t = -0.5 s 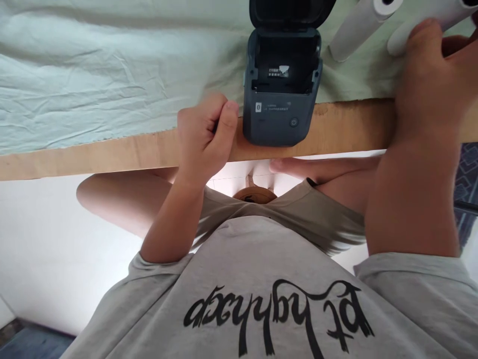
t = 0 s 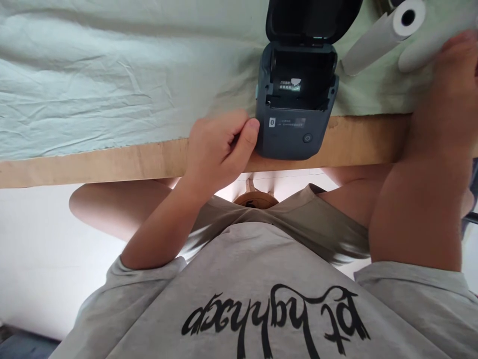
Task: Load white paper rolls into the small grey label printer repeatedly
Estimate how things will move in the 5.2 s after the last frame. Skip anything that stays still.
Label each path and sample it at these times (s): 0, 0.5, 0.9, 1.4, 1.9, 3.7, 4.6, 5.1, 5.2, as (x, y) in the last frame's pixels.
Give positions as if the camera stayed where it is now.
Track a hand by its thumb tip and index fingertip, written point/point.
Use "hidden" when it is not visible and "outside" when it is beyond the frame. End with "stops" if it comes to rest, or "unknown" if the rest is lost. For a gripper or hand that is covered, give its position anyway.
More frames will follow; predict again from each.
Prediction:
thick white paper roll with narrow core: (382, 38) (382, 38) (379, 35) (365, 28) (379, 19) hidden hidden hidden hidden
left hand: (268, 120)/(228, 150) (286, 155)/(289, 78) (276, 156)/(281, 109) (272, 149)/(281, 114) (275, 155)/(281, 115) (270, 154)/(288, 125) (279, 158)/(287, 67) (281, 163)/(269, 64) (281, 160)/(268, 65)

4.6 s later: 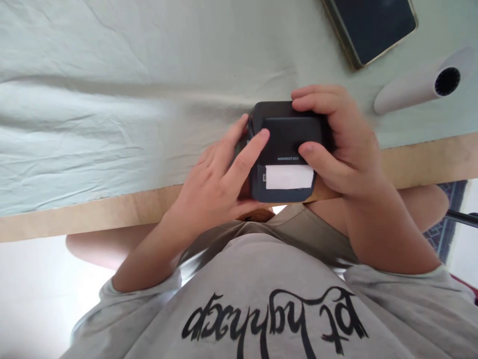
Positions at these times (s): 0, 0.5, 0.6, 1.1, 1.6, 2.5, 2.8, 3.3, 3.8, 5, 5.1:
left hand: (274, 203)/(275, 137) (277, 208)/(258, 133) (276, 205)/(257, 132) (276, 201)/(260, 136) (266, 193)/(260, 133) (281, 205)/(259, 131) (276, 206)/(260, 136) (276, 204)/(260, 133) (276, 197)/(263, 135) (277, 205)/(257, 135) (276, 205)/(257, 135)
right hand: (296, 150)/(285, 111) (299, 148)/(288, 110) (299, 150)/(287, 111) (298, 150)/(285, 107) (299, 155)/(287, 107) (299, 151)/(293, 113) (308, 137)/(309, 110) (335, 127)/(309, 102) (329, 131)/(314, 108) (329, 100)/(338, 112) (296, 127)/(303, 127)

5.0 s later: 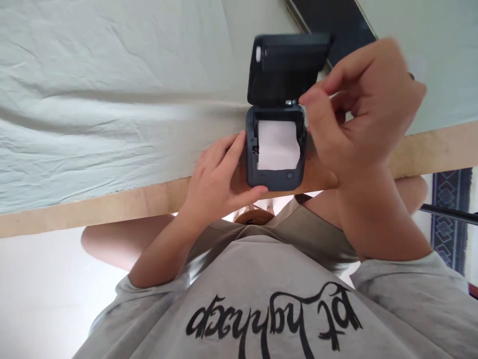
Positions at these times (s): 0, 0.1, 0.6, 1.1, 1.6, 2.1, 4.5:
thick white paper roll with narrow core: (277, 140) (275, 139) (275, 140) (427, 67) (344, 102) (327, 105) (327, 105)
thin white paper roll with wide core: (415, 72) (415, 72) (415, 72) (415, 72) (415, 72) (415, 72) (386, 90)
left hand: (270, 191)/(251, 131) (270, 191)/(251, 131) (269, 191)/(252, 132) (221, 188)/(241, 127) (261, 182)/(259, 135) (267, 189)/(264, 141) (275, 190)/(285, 154)
right hand: (302, 96)/(311, 105) (283, 123)/(289, 122) (279, 140)/(270, 123) (437, 69)/(358, 39) (313, 117)/(333, 101) unknown

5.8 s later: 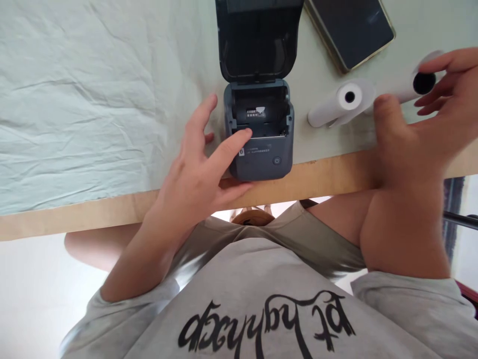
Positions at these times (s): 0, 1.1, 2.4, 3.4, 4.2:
small grey label printer: (258, 129) (266, 148) (267, 155) stops
thin white paper roll with wide core: hidden (399, 87) hidden (265, 147) hidden
left hand: (256, 182)/(254, 133) (234, 175)/(235, 125) (245, 179)/(242, 132) (254, 199)/(258, 154) (257, 205)/(258, 168)

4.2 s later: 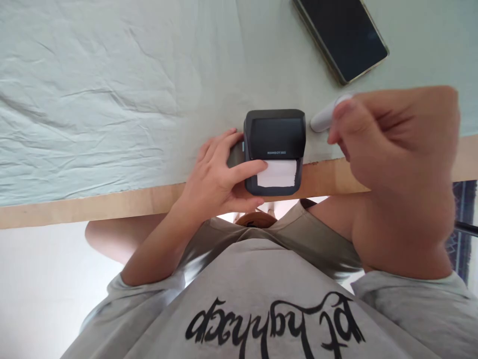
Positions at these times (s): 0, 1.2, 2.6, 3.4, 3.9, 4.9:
thin white paper roll with wide core: hidden hidden hidden hidden (274, 145) (470, 65)
left hand: (263, 200)/(265, 166) (263, 194)/(261, 154) (269, 199)/(248, 142) (269, 197)/(250, 140) (265, 192)/(246, 140) (256, 187)/(252, 137)
right hand: (327, 111)/(336, 155) (284, 149)/(321, 167) (284, 144)/(318, 163) (287, 164)/(325, 165) (289, 137)/(292, 138) (440, 74)/outside

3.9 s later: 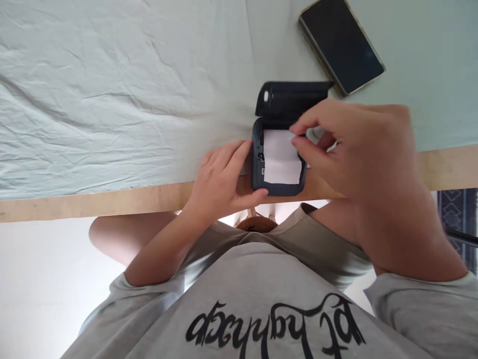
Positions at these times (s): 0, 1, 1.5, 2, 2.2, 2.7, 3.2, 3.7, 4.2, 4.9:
thick white paper roll with narrow core: (336, 119) (336, 119) (336, 119) (336, 119) (336, 119) (334, 117) (356, 102) (287, 132) (284, 133) (280, 146)
thin white paper roll with wide core: (282, 145) (454, 77) (414, 85) (400, 101) stops
left hand: (269, 191)/(252, 143) (262, 185)/(258, 139) (263, 184)/(256, 140) (265, 184)/(255, 141) (263, 183)/(257, 140) (262, 184)/(256, 141) (262, 183)/(256, 140) (264, 187)/(257, 142) (265, 187)/(257, 142) (268, 200)/(277, 166)
right hand: (294, 140)/(297, 141) (431, 87)/(464, 60) (392, 112)/(423, 74) unknown

